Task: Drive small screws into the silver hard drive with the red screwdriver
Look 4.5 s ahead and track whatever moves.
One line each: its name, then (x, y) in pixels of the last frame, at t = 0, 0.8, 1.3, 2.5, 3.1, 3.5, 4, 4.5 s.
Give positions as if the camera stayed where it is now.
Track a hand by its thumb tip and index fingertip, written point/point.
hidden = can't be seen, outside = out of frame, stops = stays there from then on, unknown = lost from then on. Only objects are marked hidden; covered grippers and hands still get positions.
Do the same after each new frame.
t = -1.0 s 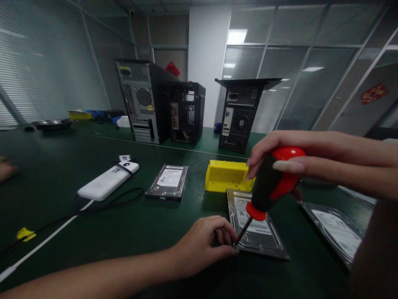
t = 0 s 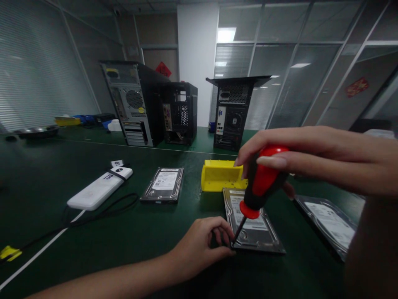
right hand: (269, 163)/(238, 166) (259, 160)/(239, 169) (261, 175)/(239, 176) (264, 167)/(238, 175) (256, 164)/(237, 172) (262, 162)/(242, 165) (258, 162)/(233, 162) (256, 160)/(239, 165)

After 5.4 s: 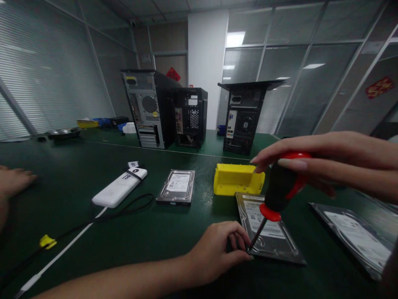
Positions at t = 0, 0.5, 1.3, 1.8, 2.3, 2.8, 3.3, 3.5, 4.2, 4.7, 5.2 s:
red and black screwdriver: (279, 196) (280, 197) (285, 198) (281, 197) (285, 198) (282, 195) (282, 195) (284, 195) (289, 201) (284, 200) (283, 198)
right hand: (291, 166)/(261, 155) (288, 175)/(262, 176) (290, 176)/(265, 178) (291, 172)/(253, 153) (302, 161)/(259, 161) (285, 164)/(258, 169) (284, 151)/(271, 171) (284, 159)/(274, 174) (294, 172)/(260, 177) (281, 180)/(263, 182) (274, 172)/(258, 175)

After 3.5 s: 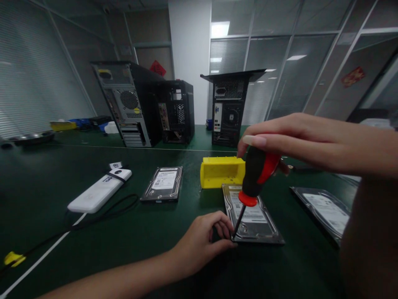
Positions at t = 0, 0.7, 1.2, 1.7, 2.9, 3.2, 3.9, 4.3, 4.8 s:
red and black screwdriver: (254, 183) (254, 188) (250, 187) (250, 185) (253, 182) (253, 181) (250, 181) (244, 181) (246, 182)
right hand: (251, 146)/(248, 162) (256, 157)/(230, 167) (246, 167)/(233, 172) (239, 159)/(229, 165) (253, 176)/(239, 162) (252, 175)/(248, 168) (242, 168)/(242, 168) (233, 140)/(225, 160) (242, 156)/(216, 154)

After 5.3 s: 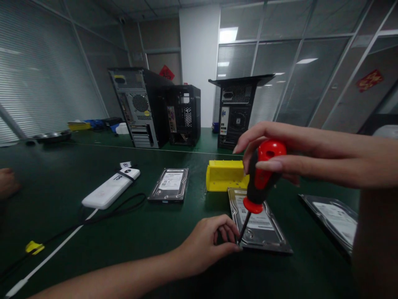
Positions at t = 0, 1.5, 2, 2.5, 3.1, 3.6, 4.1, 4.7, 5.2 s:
right hand: (269, 164)/(235, 151) (258, 160)/(240, 154) (261, 162)/(240, 153) (263, 168)/(245, 157) (266, 170)/(244, 152) (262, 169)/(244, 152) (262, 167)/(245, 152) (266, 168)/(246, 152) (259, 167)/(243, 151)

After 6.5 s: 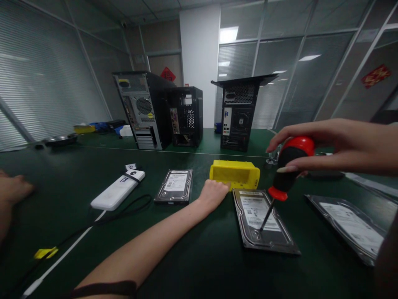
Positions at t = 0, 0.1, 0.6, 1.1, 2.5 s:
red and black screwdriver: (284, 179) (282, 180) (282, 180) (278, 181) (277, 184)
left hand: (225, 188)/(228, 186) (225, 188)/(227, 186) (222, 188)/(221, 190) (223, 187)/(224, 186) (217, 188)/(219, 185)
right hand: (286, 167)/(270, 149) (282, 167)/(265, 149) (286, 171)/(264, 147) (284, 171)/(260, 148) (284, 178)/(258, 157)

